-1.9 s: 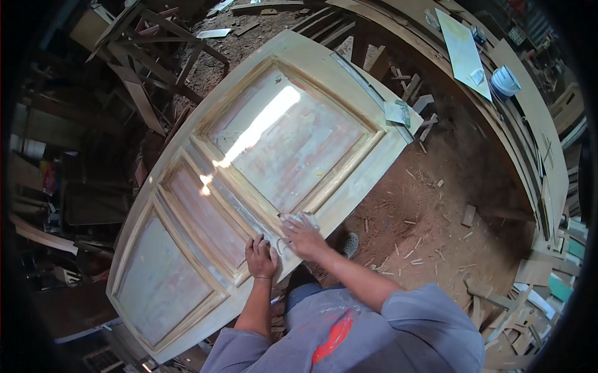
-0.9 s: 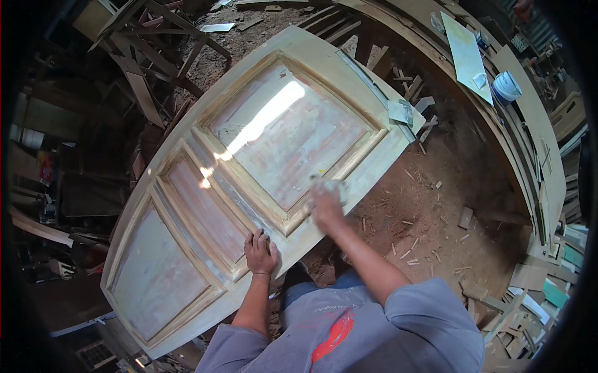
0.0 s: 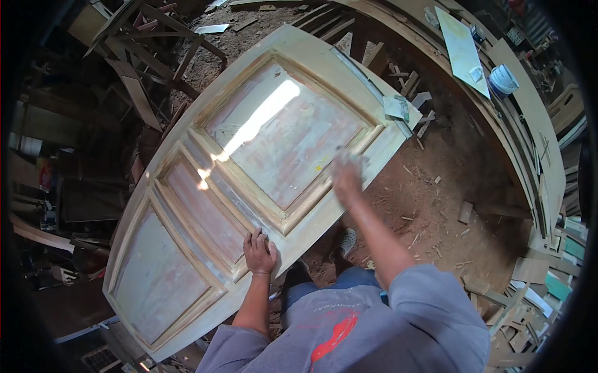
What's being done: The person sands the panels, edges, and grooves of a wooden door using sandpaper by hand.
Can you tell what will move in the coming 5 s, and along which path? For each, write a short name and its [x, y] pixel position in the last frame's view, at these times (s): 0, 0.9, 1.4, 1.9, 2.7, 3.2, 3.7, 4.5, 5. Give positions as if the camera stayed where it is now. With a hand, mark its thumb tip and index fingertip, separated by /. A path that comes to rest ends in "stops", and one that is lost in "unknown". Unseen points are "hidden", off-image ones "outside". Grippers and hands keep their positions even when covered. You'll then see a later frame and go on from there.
folded piece of sandpaper: [351, 162] [359, 152] [344, 165] [343, 168] [338, 173] [344, 163] [318, 194] [337, 180] [342, 177]
right hand: [333, 171]/[337, 158] [344, 160]/[344, 146] [330, 177]/[328, 164] [325, 180]/[327, 164] [322, 185]/[321, 171] [328, 176]/[329, 162] [303, 206]/[303, 187] [319, 190]/[321, 173] [319, 186]/[323, 171]

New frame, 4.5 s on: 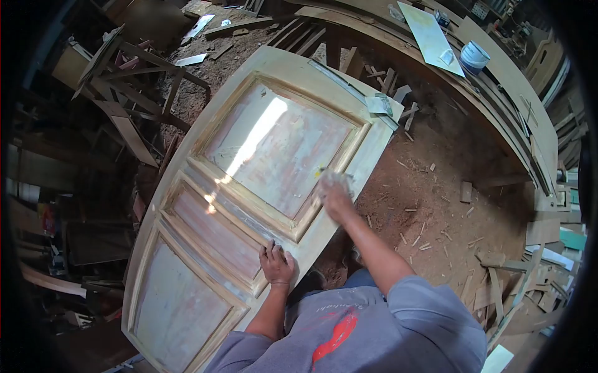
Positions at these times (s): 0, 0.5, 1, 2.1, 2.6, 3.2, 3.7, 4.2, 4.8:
folded piece of sandpaper: [336, 181] [341, 178] [362, 132] [350, 177] [405, 142] [382, 130] [385, 117] [338, 170] [325, 187]
left hand: [288, 254]/[279, 246] [288, 255]/[278, 248] [288, 253]/[279, 245] [335, 226]/[325, 204] [367, 171]/[358, 148] [367, 179]/[343, 172] [354, 183]/[334, 173] [340, 197]/[322, 188] [297, 228]/[274, 235]
right hand: [322, 193]/[321, 177] [321, 189]/[322, 175] [351, 144]/[349, 133] [343, 194]/[334, 180] [404, 138]/[403, 132] [380, 127]/[372, 122] [385, 115]/[371, 107] [347, 187]/[330, 180] [334, 200]/[317, 195]

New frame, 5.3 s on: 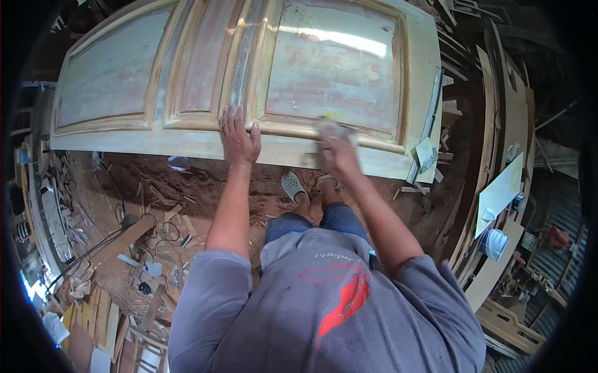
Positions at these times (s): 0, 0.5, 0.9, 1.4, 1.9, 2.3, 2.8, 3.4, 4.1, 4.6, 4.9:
folded piece of sandpaper: [336, 135] [350, 138] [311, 135] [313, 131] [413, 137] [407, 113] [411, 86] [410, 83] [407, 112] [408, 96] [406, 120]
right hand: [327, 151]/[321, 132] [339, 149]/[337, 133] [298, 148]/[295, 129] [303, 150]/[299, 129] [394, 148]/[405, 126] [392, 114]/[407, 97] [392, 88]/[406, 73] [387, 90]/[403, 68] [386, 124]/[401, 99] [386, 106]/[403, 85] [383, 132]/[400, 107]

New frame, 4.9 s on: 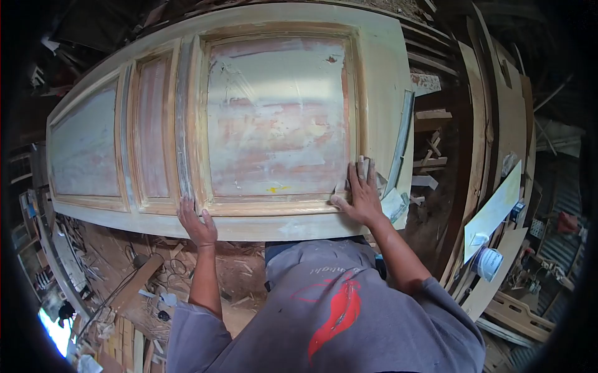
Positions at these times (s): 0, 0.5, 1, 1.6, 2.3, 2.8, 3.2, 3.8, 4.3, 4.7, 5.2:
folded piece of sandpaper: [362, 178] [363, 148] [365, 117] [366, 69] [363, 61] [366, 58] [364, 67] [362, 76] [364, 91] [366, 107] [365, 122]
left hand: [204, 210]/[191, 198] [204, 210]/[191, 198] [204, 210]/[190, 198] [205, 209]/[191, 196] [205, 211]/[191, 198] [205, 209]/[191, 197] [197, 130]/[178, 121] [194, 115]/[170, 110] stops
right hand: [333, 198]/[355, 162] [332, 163]/[356, 126] [334, 142]/[350, 98] [331, 81]/[357, 46] [334, 77]/[354, 43] [335, 63]/[354, 41] [335, 77]/[354, 50] [337, 84]/[354, 59] [339, 95]/[354, 71] [341, 117]/[355, 89] [340, 123]/[356, 95]

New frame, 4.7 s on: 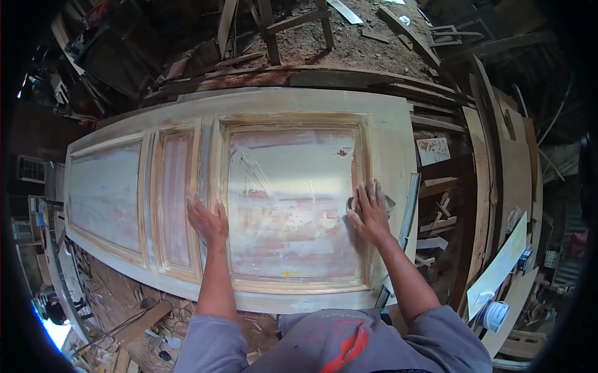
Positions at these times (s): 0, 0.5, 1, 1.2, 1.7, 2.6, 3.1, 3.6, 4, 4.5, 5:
folded piece of sandpaper: [373, 201] [371, 215] [370, 219] [371, 178] [369, 146] [372, 140] [372, 142] [372, 223] [382, 287] [368, 336] [358, 291]
long metal straightedge: [406, 233] [406, 233] [406, 233] [406, 233] [406, 233] [406, 233] [406, 233] [406, 233] [406, 233] [406, 233] [401, 245]
left hand: [218, 202]/[195, 194] [218, 200]/[194, 193] [221, 202]/[196, 193] [221, 201]/[197, 193] [222, 201]/[198, 193] [223, 201]/[197, 193] [223, 200]/[196, 191] [223, 201]/[196, 193] [263, 233]/[254, 219] [368, 344]/[369, 335] [355, 310]/[355, 294]
right hand: [349, 211]/[363, 183] [348, 216]/[364, 189] [346, 233]/[361, 202] [343, 196]/[361, 165] [341, 159]/[363, 126] [340, 139]/[368, 116] [341, 146]/[365, 118] [351, 227]/[368, 200] [375, 295]/[379, 280] [385, 333]/[381, 329] [385, 299]/[401, 277]

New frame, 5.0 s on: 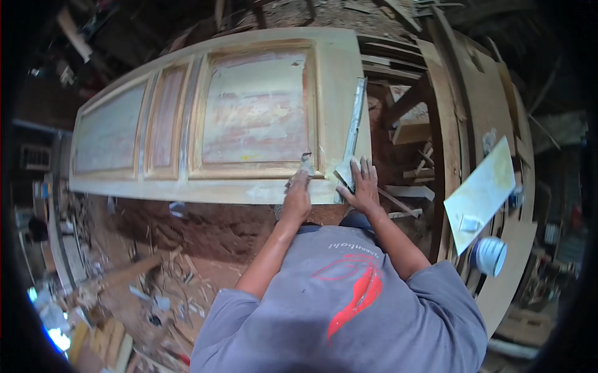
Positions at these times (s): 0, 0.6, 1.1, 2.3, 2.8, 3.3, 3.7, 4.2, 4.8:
folded piece of sandpaper: [306, 165] [315, 142] [313, 141] [319, 155] [318, 128] [317, 137] [316, 134] [316, 144] [317, 118]
long metal straightedge: [353, 135] [341, 118] [345, 115] [346, 110] stops
wide scraper with green handle: [346, 176] [340, 118] stops
left hand: [304, 189]/[303, 170] [329, 168]/[319, 154] [322, 158]/[315, 147] [323, 169]/[321, 147] [322, 151]/[319, 130] [323, 149]/[318, 135] [321, 149]/[319, 130] [320, 153]/[319, 140] [320, 133]/[317, 144]
right hand: [340, 188]/[353, 160] [339, 92]/[353, 73] stops

